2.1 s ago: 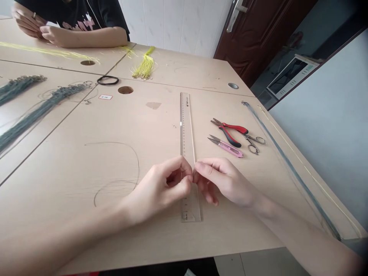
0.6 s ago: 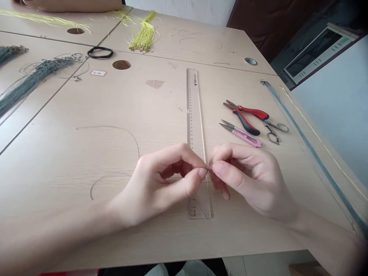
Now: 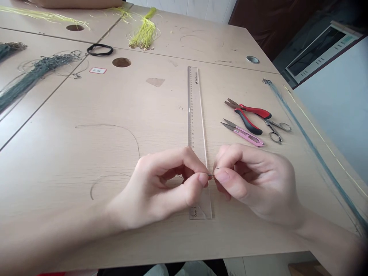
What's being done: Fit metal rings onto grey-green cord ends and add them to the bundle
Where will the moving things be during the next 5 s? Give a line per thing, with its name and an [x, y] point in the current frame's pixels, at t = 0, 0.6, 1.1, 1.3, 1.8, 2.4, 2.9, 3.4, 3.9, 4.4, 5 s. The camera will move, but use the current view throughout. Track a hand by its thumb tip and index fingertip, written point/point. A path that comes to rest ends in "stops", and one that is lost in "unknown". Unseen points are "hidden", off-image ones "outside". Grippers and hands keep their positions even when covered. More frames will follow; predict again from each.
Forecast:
grey-green cord with metal hook: [211, 176] [213, 177] [212, 177] [211, 176] [212, 179] [213, 181] stops
left hand: [204, 178]/[206, 190] [205, 185]/[208, 196] [209, 182]/[209, 190] [208, 181]/[206, 194] [208, 182]/[205, 195] [208, 183]/[207, 197] [210, 185]/[207, 198] [210, 187]/[209, 199] stops
right hand: [211, 174]/[222, 188] [213, 174]/[222, 186] [213, 176]/[223, 188] [211, 179]/[222, 190] [212, 180]/[223, 190] [211, 182]/[222, 191] [214, 186]/[223, 192] [213, 186]/[223, 193] [212, 186]/[222, 192] [214, 189]/[226, 196] [215, 191]/[228, 200]

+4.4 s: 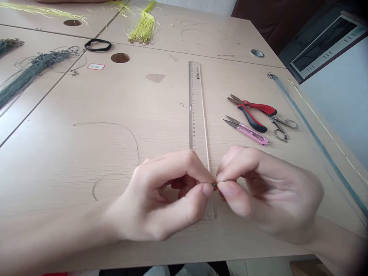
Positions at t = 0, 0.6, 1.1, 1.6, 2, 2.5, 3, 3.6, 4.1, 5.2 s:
grey-green cord with metal hook: [215, 184] [215, 184] [214, 185] [215, 185] [216, 185] [215, 185] [215, 186] [217, 191] [217, 193] [221, 151]
left hand: [213, 187]/[212, 203] [211, 189]/[212, 202] [208, 189]/[208, 202] [206, 190]/[208, 206] [207, 189]/[209, 203] [207, 187]/[208, 200] [208, 190]/[206, 203] [214, 192]/[217, 207] [212, 194]/[218, 214] [187, 215]/[196, 237]
right hand: [216, 190]/[230, 198] [217, 193]/[231, 203] [217, 191]/[232, 202] [225, 172]/[226, 206] [218, 175]/[228, 201] [214, 181]/[229, 203] [209, 186]/[231, 205] [211, 189]/[232, 207] [214, 195]/[237, 208] [223, 135]/[227, 149]

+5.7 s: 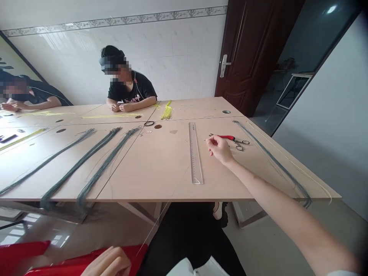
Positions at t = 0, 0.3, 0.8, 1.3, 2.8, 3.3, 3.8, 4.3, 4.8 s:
grey-green cord with metal hook: [204, 143] [203, 145] [194, 158] [195, 157] [194, 161] [195, 162] stops
right hand: [205, 140]/[205, 143] [203, 143]/[203, 147] [196, 157]/[198, 162] [195, 158]/[197, 161] [196, 161]/[196, 159] [195, 161]/[199, 165] [196, 164]/[200, 165] stops

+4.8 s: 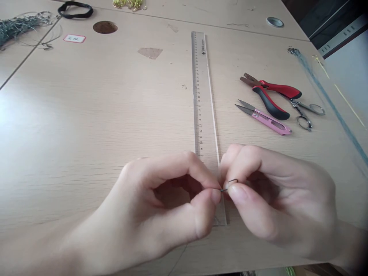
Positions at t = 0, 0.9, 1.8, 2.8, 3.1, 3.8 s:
left hand: [221, 199]/[218, 214] [216, 200]/[212, 214] [218, 201]/[210, 214] [216, 205]/[204, 217] [215, 204]/[204, 217] [213, 200]/[208, 217]
right hand: [223, 194]/[243, 208] [220, 191]/[241, 205] [224, 192]/[244, 210] [225, 190]/[241, 212] [222, 188]/[238, 209] [225, 187]/[232, 211]

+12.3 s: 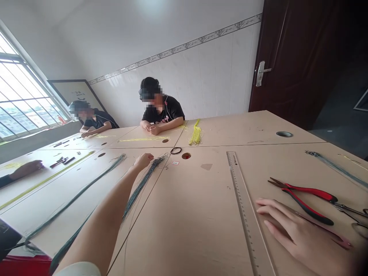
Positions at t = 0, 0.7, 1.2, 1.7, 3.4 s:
grey-green cord with metal hook: hidden [154, 159] [148, 148] [131, 123] [239, 180]
left hand: [154, 157]/[154, 157] [154, 158]/[154, 158] [149, 145]/[149, 146] [132, 116]/[131, 116] [240, 155]/[235, 153]
right hand: [266, 220]/[256, 211] [268, 220]/[257, 212] [265, 219]/[256, 212] [265, 217]/[258, 215] [258, 216]/[254, 207]

